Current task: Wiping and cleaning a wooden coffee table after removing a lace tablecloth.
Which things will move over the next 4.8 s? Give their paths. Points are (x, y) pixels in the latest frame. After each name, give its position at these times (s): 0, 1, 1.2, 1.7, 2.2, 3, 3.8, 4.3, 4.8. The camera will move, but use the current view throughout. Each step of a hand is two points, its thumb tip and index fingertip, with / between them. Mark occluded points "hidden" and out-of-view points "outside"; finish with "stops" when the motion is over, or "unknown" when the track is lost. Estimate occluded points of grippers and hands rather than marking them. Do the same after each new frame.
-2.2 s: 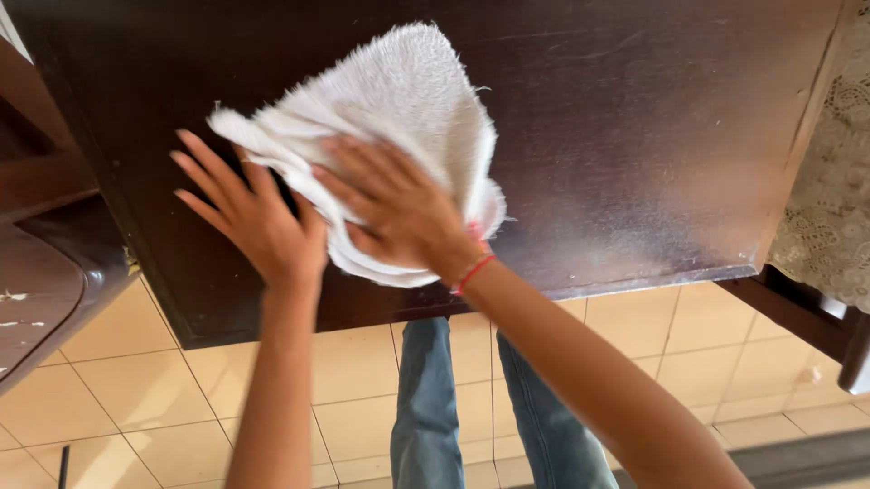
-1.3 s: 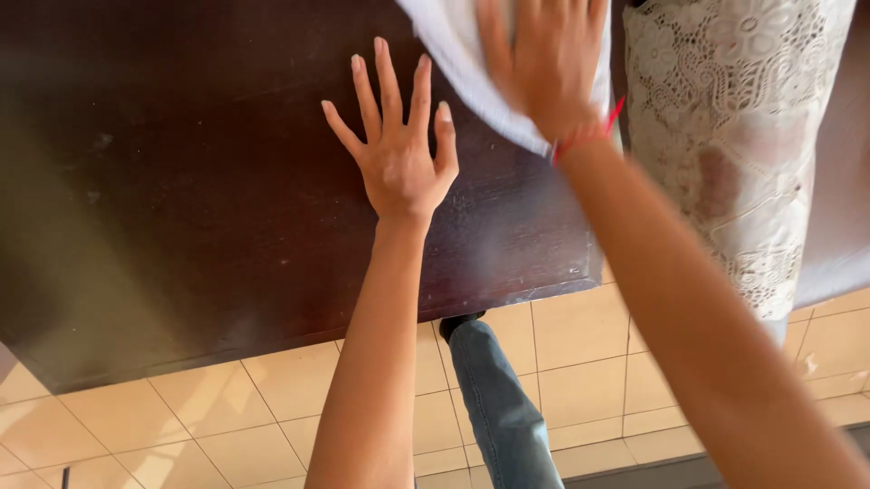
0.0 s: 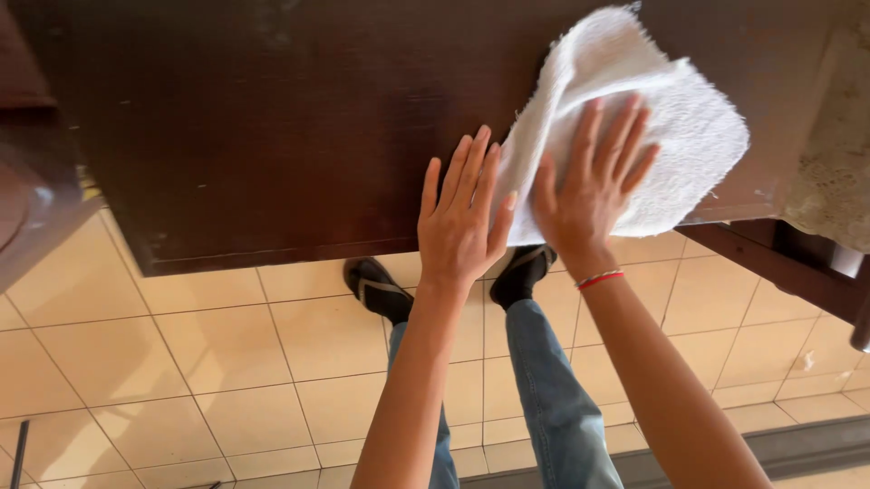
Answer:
white cleaning cloth: (614, 136) (245, 175) (238, 99) (278, 50) (288, 46) outside (421, 59) (599, 44) (682, 22)
left hand: (510, 192)/(494, 146) (180, 248)/(141, 217) (172, 206)/(128, 171) (176, 157)/(126, 108) (121, 76)/(81, 29) (125, 70)/(71, 20) (176, 88)/(120, 32) (418, 89)/(395, 22) (434, 39)/outside
right hand: (549, 148)/(602, 98) (211, 230)/(193, 170) (174, 131)/(176, 50) (214, 88)/(227, 0) (227, 97)/(213, 10) (298, 21)/outside (356, 80)/(376, 5) (537, 54)/outside (603, 29)/outside

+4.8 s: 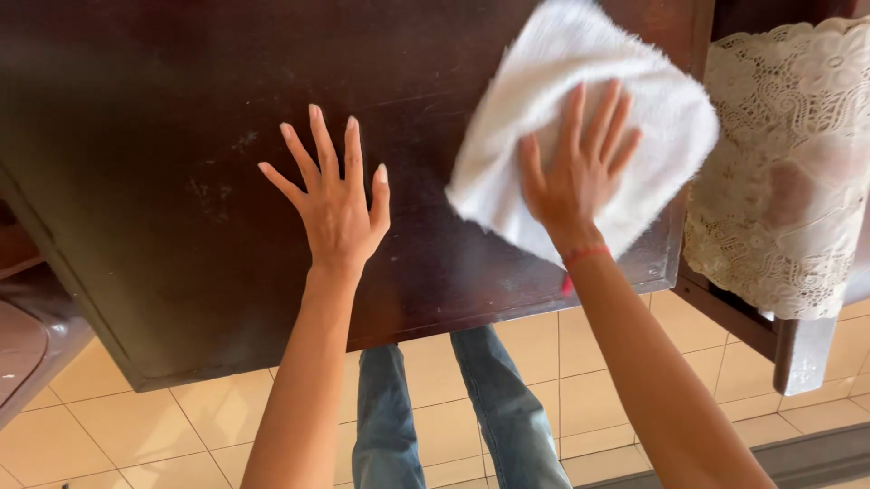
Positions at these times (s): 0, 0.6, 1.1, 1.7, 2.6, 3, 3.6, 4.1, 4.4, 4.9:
white cleaning cloth: (582, 133) (604, 96) (487, 181) (373, 206) (177, 124) (231, 296) (375, 284) (582, 162) (602, 179) (610, 190)
left hand: (378, 167)/(348, 120) (370, 131)/(340, 84) (355, 134)/(333, 88) (235, 150)/(219, 113) (61, 284)/(46, 243) (115, 295)/(64, 269) (323, 280)/(282, 250) (471, 234)/(460, 195) (516, 184)/(519, 134) (552, 138)/(523, 92)
right hand: (520, 140)/(571, 84) (547, 93)/(603, 38) (442, 213)/(446, 154) (328, 225)/(326, 170) (132, 146)/(132, 77) (204, 333)/(184, 288) (339, 319)/(335, 272) (522, 185)/(555, 137) (559, 185)/(592, 135) (576, 203)/(601, 154)

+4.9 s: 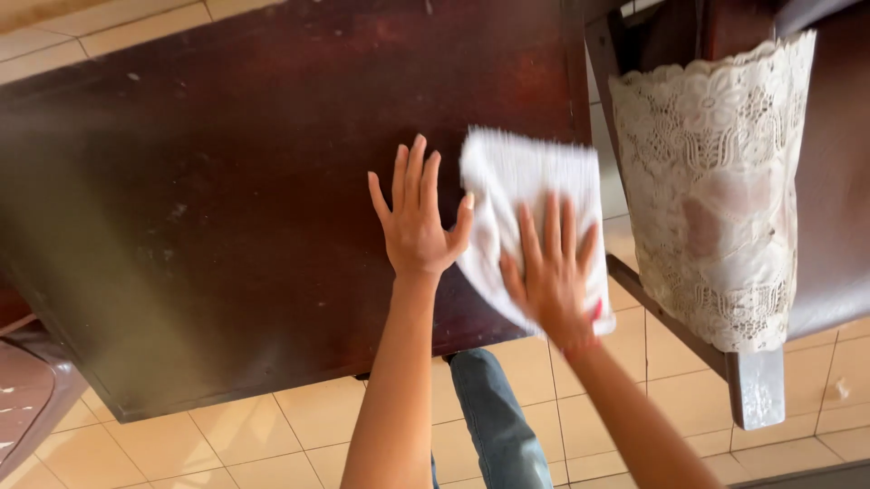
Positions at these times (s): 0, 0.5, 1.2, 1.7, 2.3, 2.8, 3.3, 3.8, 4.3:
white cleaning cloth: (534, 228) (501, 85) (485, 245) (376, 268) (144, 302) (280, 332) (338, 130) (457, 284) (340, 257)
left hand: (464, 191)/(433, 152) (456, 182)/(422, 143) (415, 208)/(409, 178) (283, 329)/(271, 302) (152, 363)/(131, 340) (185, 374)/(135, 356) (256, 270)/(194, 256) (388, 319)/(356, 298) (266, 306)/(264, 303)
right hand: (504, 243)/(524, 195) (482, 101)/(517, 39) (447, 273)/(464, 222) (342, 285)/(351, 245) (128, 340)/(94, 303) (265, 364)/(247, 317) (302, 148)/(313, 79) (407, 302)/(419, 262) (311, 278)/(312, 232)

